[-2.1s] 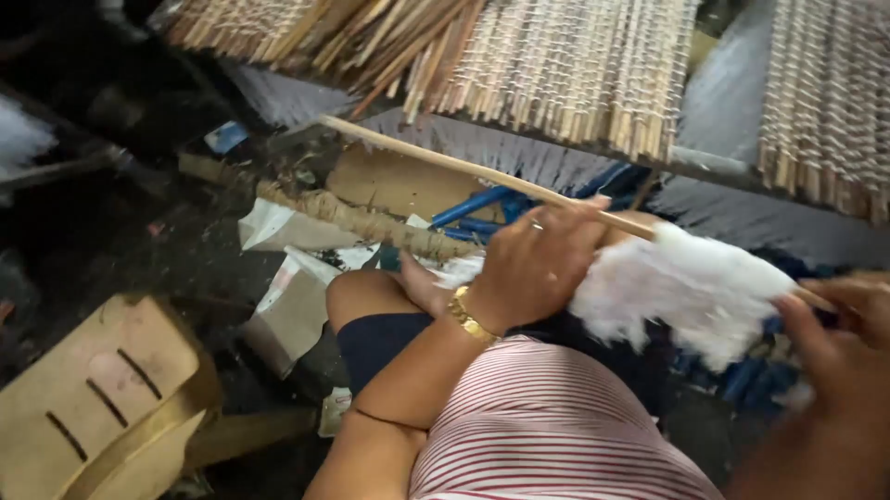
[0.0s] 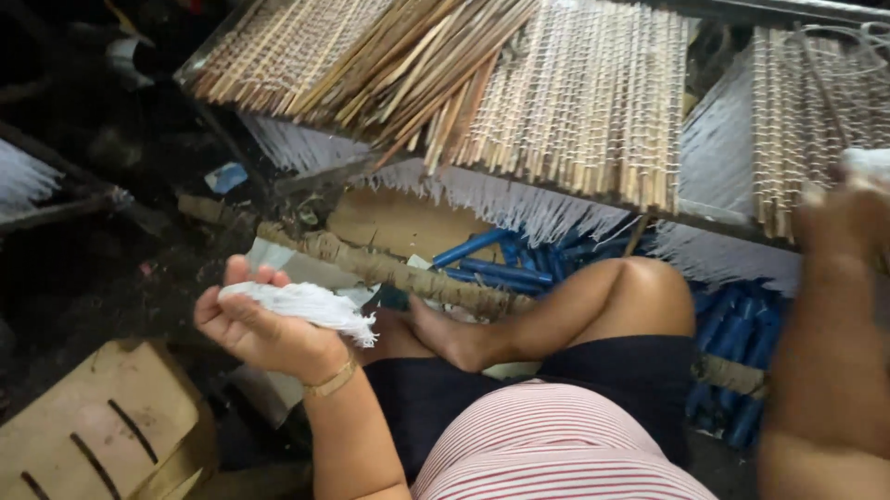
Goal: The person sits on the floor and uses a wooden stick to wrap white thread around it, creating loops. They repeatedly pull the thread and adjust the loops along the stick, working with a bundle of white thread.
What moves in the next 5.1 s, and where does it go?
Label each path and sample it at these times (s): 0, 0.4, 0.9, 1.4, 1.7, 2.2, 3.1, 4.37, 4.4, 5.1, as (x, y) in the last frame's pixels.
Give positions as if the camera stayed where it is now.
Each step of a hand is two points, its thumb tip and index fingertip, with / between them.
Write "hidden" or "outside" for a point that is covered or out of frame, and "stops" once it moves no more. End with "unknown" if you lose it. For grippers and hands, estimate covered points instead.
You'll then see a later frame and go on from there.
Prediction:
red-tipped wooden stick: hidden hidden (464, 111) (579, 221) (563, 276) (571, 262) (605, 275) (517, 249) stops
small bundle of white thread loops: (303, 306) (329, 313) (355, 304) (345, 257) (366, 248) (396, 236) (569, 287) (594, 290) (594, 290) (582, 287)
plain wooden stick: (834, 118) (788, 43) (788, 43) hidden hidden hidden hidden hidden hidden hidden
left hand: (218, 298)/(210, 292) (270, 302)/(262, 293) (295, 284)/(318, 264) (288, 223)/(311, 219) (304, 218)/(336, 218) (362, 226)/(387, 212) (452, 227)/(462, 228) (582, 295)/(580, 275) (580, 291)/(579, 280) (548, 265)/(555, 263)
right hand: (806, 182)/(829, 162) (396, 184)/(395, 183) (425, 244)/(413, 197) (687, 281)/(671, 262) (663, 295)/(658, 280) (664, 289)/(668, 278) (613, 285)/(610, 250) (603, 263)/(594, 251) (598, 262)/(594, 251) (584, 271)/(591, 257)

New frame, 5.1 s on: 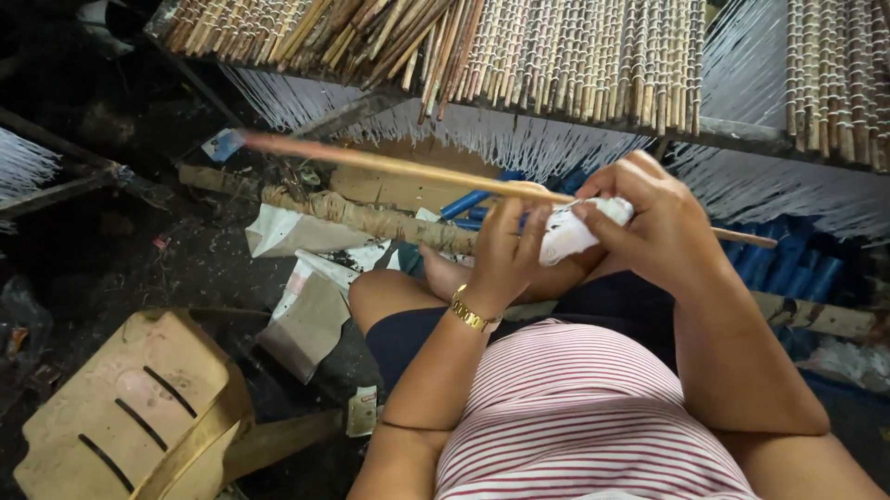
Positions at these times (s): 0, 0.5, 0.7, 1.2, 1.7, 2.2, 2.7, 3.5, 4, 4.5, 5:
red-tipped wooden stick: (508, 189) (506, 179) (499, 178) (496, 182) (496, 180) (492, 180) (543, 182) (551, 177) (569, 157) (544, 163) (516, 170)
small bundle of white thread loops: (578, 229) (573, 228) (568, 233) (576, 230) (566, 225) (572, 233) (584, 223) (592, 217) (624, 207) (606, 219) (585, 232)
left hand: (543, 209)/(550, 207) (536, 200)/(542, 201) (499, 192)/(499, 168) (562, 224)/(570, 221) (535, 204)/(531, 191) (562, 216)/(568, 214) (472, 189)/(489, 187) (359, 177)/(376, 182) (377, 169)/(391, 181) (441, 210)/(448, 218) (544, 174)/(561, 166)
right hand: (580, 212)/(586, 197) (582, 198)/(590, 190) (577, 200)/(588, 189) (570, 210)/(581, 192) (586, 199)/(585, 195) (582, 200)/(608, 207) (584, 191)/(581, 179) (615, 192)/(622, 185) (653, 163)/(657, 159) unknown

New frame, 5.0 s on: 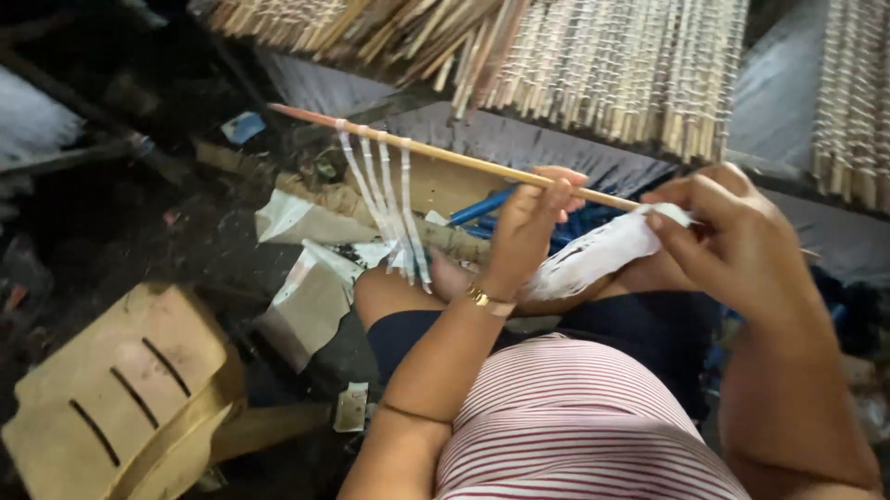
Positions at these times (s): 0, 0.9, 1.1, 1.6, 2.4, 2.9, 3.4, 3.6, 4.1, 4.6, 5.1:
red-tipped wooden stick: (542, 182) (506, 169) (501, 172) (505, 169) (491, 168) (481, 161) (565, 178) (564, 173) (598, 68) (486, 162) (396, 133)
small bundle of white thread loops: (605, 250) (612, 251) (613, 252) (620, 243) (600, 252) (584, 247) (633, 238) (622, 236) (701, 205) (603, 241) (612, 237)
left hand: (570, 188)/(586, 183) (576, 210)/(587, 211) (554, 207)/(562, 199) (600, 236)/(598, 232) (525, 196)/(544, 214) (478, 174)/(501, 189) (433, 166)/(444, 182) (444, 162)/(457, 183) (454, 211)/(464, 218) (557, 183)/(577, 176) (593, 226)/(589, 212)
right hand: (657, 219)/(650, 202) (629, 213)/(644, 213) (627, 215)/(641, 213) (626, 213)/(636, 210) (630, 220)/(611, 198) (612, 210)/(603, 192) (656, 206)/(671, 189) (658, 197)/(670, 181) (761, 118)/(759, 118) (652, 212)/(643, 198) (656, 208)/(647, 207)

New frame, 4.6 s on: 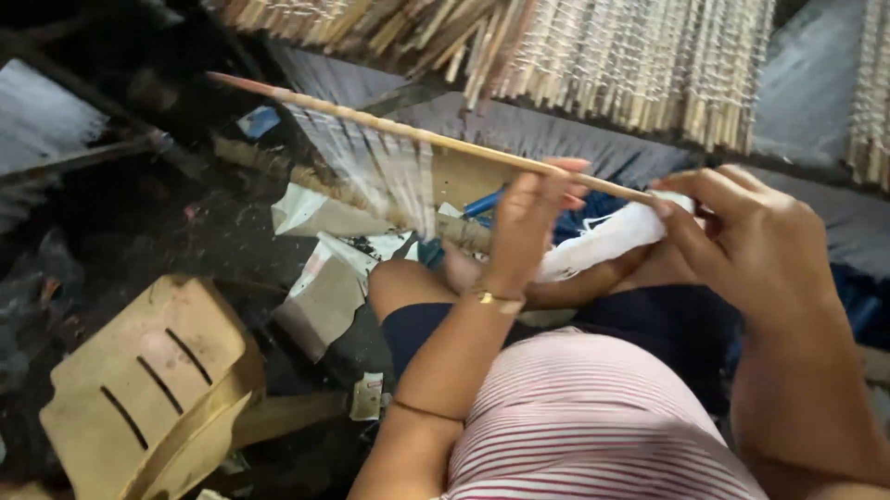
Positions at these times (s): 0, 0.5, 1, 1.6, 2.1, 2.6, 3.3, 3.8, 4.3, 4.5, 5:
red-tipped wooden stick: (494, 154) (402, 127) (394, 119) (401, 101) (395, 98) (395, 95) (401, 104) (416, 122) (406, 139) (409, 141) (374, 104)
left hand: (566, 175)/(588, 168) (604, 220)/(600, 206) (583, 200)/(592, 202) (577, 206)/(599, 200) (613, 231)/(615, 220) (600, 218)/(604, 207) (605, 221)/(602, 217) (568, 207)/(579, 193) (559, 201)/(576, 196) (514, 187)/(521, 189) (545, 186)/(546, 220)
right hand: (666, 206)/(657, 191) (670, 201)/(661, 200) (655, 202)/(642, 198) (634, 202)/(661, 210) (663, 192)/(660, 206) (640, 199)/(658, 205) (649, 196)/(654, 202) (640, 203)/(659, 198) (654, 207)/(637, 194) (655, 207)/(637, 193) (630, 207)/(614, 191)

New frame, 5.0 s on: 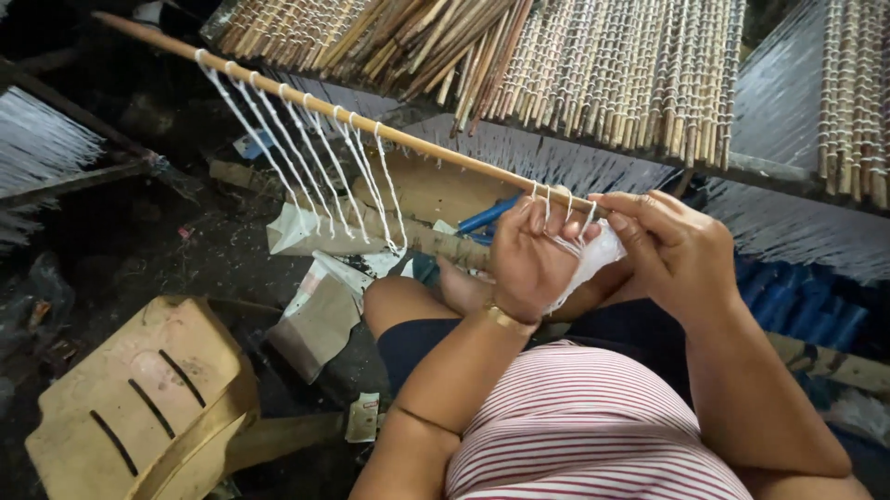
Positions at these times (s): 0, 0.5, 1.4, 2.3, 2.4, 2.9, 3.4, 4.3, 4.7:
red-tipped wooden stick: (369, 125) (443, 159) (522, 119) (445, 130) (425, 129) (410, 145) (374, 134) (379, 125) (393, 123)
small bundle of white thread loops: (595, 256) (612, 244) (694, 218) (635, 232) (633, 241) (609, 244) (605, 252) (606, 255) (608, 247)
left hand: (534, 199)/(536, 232) (427, 175)/(436, 194) (420, 199)/(414, 187) (634, 243)/(631, 216) (613, 220)/(622, 218) (559, 205)/(569, 204) (607, 224)/(619, 208) (575, 210)/(575, 186) (595, 230)/(597, 233)
right hand: (615, 218)/(599, 203) (643, 208)/(645, 207) (747, 163)/(746, 166) (688, 200)/(666, 197) (684, 201)/(660, 197) (647, 218)/(647, 211) (639, 220)/(631, 205) (621, 214)/(637, 214) (633, 211)/(636, 208)

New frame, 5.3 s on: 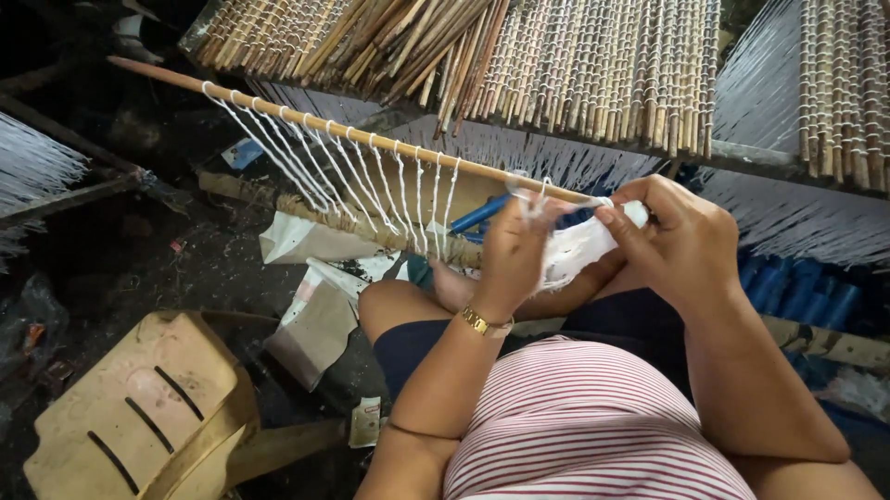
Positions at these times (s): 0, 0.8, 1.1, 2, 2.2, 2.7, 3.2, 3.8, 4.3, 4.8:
red-tipped wooden stick: (369, 137) (384, 136) (387, 143) (358, 131) (352, 126) (384, 132) (438, 134) (398, 158) (333, 163) (315, 129)
small bundle of white thread loops: (584, 244) (588, 241) (591, 243) (585, 240) (590, 239) (585, 219) (592, 210) (594, 230) (576, 249) (587, 249)
left hand: (553, 207)/(568, 212) (532, 200)/(539, 196) (530, 200)/(531, 200) (509, 189)/(509, 192) (510, 186)/(522, 212) (477, 173)/(488, 198) (444, 227)/(464, 251) (563, 195)/(583, 171) (569, 219)/(569, 216) (580, 227)/(586, 225)
right hand: (604, 208)/(621, 204) (614, 204)/(626, 197) (627, 205)/(607, 191) (619, 203)/(614, 191) (614, 205)/(610, 190) (607, 193)/(619, 186) (620, 152)/(642, 154) (622, 208)/(612, 195) (614, 209)/(603, 197) (619, 213)/(611, 195)

